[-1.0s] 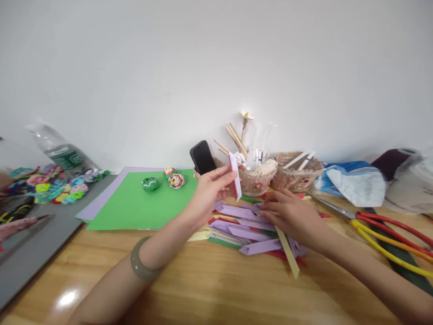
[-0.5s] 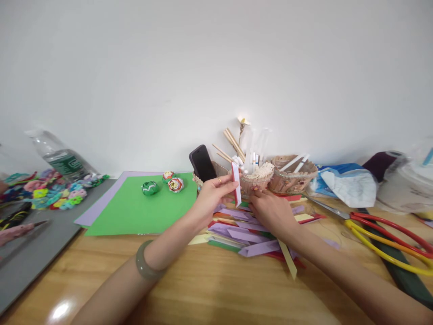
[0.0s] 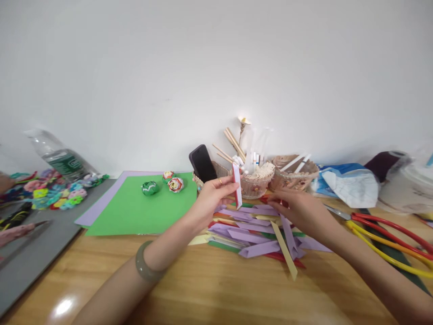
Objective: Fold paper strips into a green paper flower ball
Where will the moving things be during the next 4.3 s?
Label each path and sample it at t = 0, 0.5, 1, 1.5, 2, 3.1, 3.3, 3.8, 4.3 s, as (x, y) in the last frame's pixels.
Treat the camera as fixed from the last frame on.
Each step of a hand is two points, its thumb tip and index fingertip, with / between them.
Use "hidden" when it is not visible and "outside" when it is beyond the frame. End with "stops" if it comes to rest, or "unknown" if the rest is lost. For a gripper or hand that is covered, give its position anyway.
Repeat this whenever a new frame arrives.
stack of folded lilac and red paper strips: (237, 185) (237, 184) (240, 189) (254, 211) (256, 217) (253, 210) (253, 208) (253, 211) (250, 206)
folded yellow paper strip: (284, 250) (280, 248) (276, 211) (260, 213) (262, 219) (315, 234) (323, 249) hidden hidden
left hand: (242, 184)/(244, 178) (243, 183)/(246, 177) (248, 189)/(249, 184) (269, 214)/(271, 208) (272, 224)/(271, 210) (262, 213)/(261, 202) (262, 213)/(258, 201) (262, 215)/(259, 204) (260, 209)/(258, 199)
right hand: (272, 201)/(267, 203) (283, 235)/(290, 246) (274, 205)/(289, 219) (258, 210)/(263, 221) (259, 216)/(260, 224) (317, 224)/(322, 235) (326, 238)/(332, 249) (294, 238)/(294, 243) (267, 251)/(262, 254)

